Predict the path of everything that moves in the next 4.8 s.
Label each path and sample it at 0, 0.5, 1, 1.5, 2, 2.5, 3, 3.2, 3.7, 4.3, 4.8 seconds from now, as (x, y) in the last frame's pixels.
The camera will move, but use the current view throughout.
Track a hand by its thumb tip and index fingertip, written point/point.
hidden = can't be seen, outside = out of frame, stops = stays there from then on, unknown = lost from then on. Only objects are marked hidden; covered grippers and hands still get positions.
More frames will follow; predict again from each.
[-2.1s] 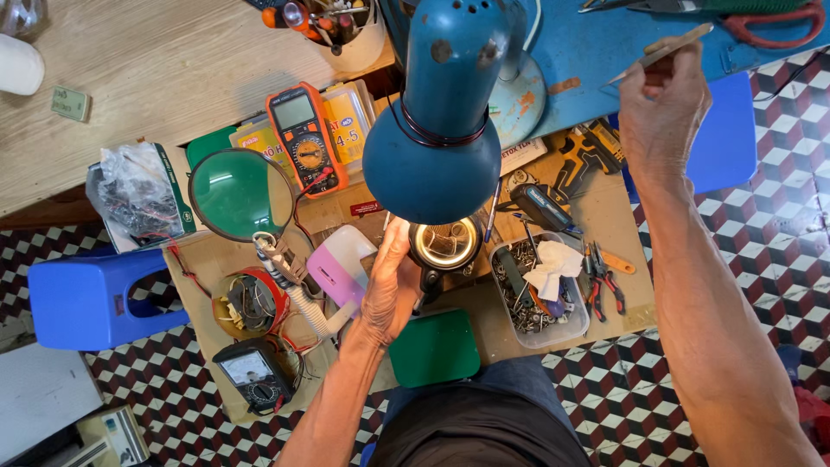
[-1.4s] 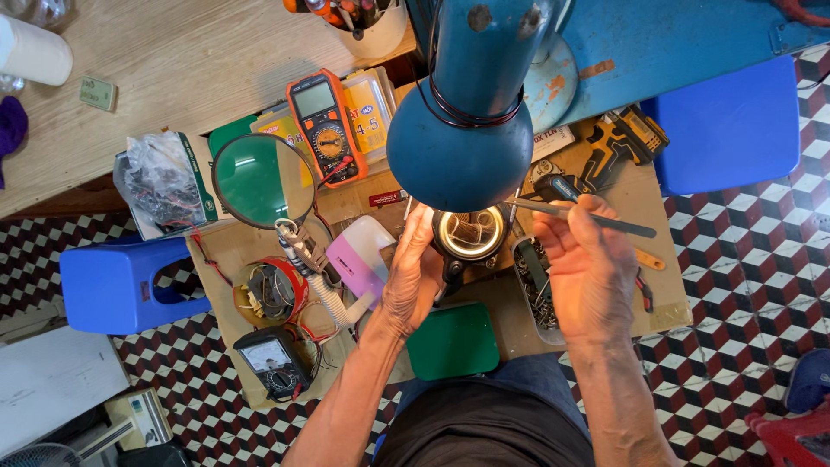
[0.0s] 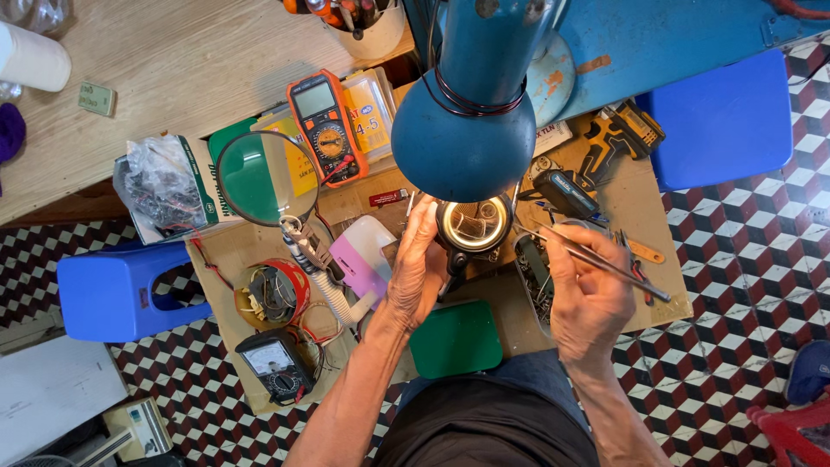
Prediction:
metal tweezers: (600, 261) (566, 239) (551, 244) (541, 248) (540, 249) (537, 253) (542, 244) (541, 244) (540, 244) (545, 238) (551, 233)
right hand: (553, 246)/(567, 233) (520, 227)/(526, 209) (504, 232)/(512, 212) (500, 230)/(508, 209) (498, 231)/(506, 210) (500, 232)/(502, 211) (506, 227)/(507, 207) stops

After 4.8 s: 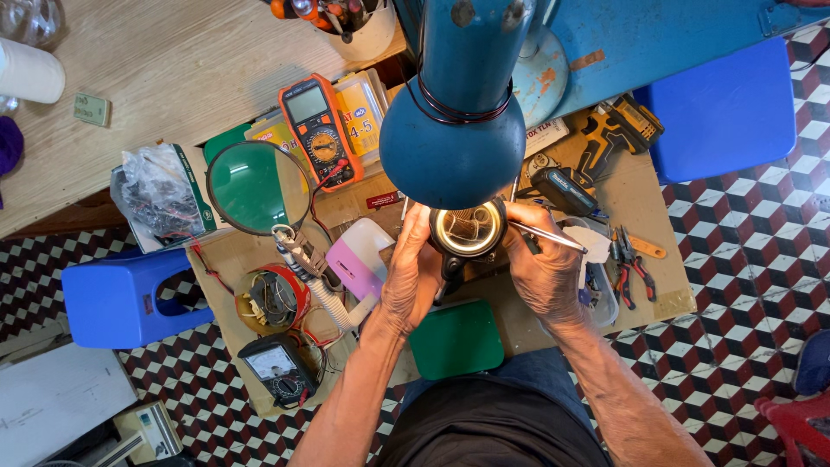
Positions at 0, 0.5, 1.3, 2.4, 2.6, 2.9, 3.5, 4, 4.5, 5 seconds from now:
metal tweezers: (543, 235) (539, 240) (652, 81) (582, 232) (581, 232) (570, 237) (550, 251) (543, 254) stops
right hand: (496, 227)/(502, 208) (495, 228)/(503, 208) (620, 77)/(634, 76) (533, 221)/(539, 205) (529, 220)/(535, 204) (515, 227)/(523, 204) (504, 239)/(506, 218) (496, 238)/(500, 215) stops

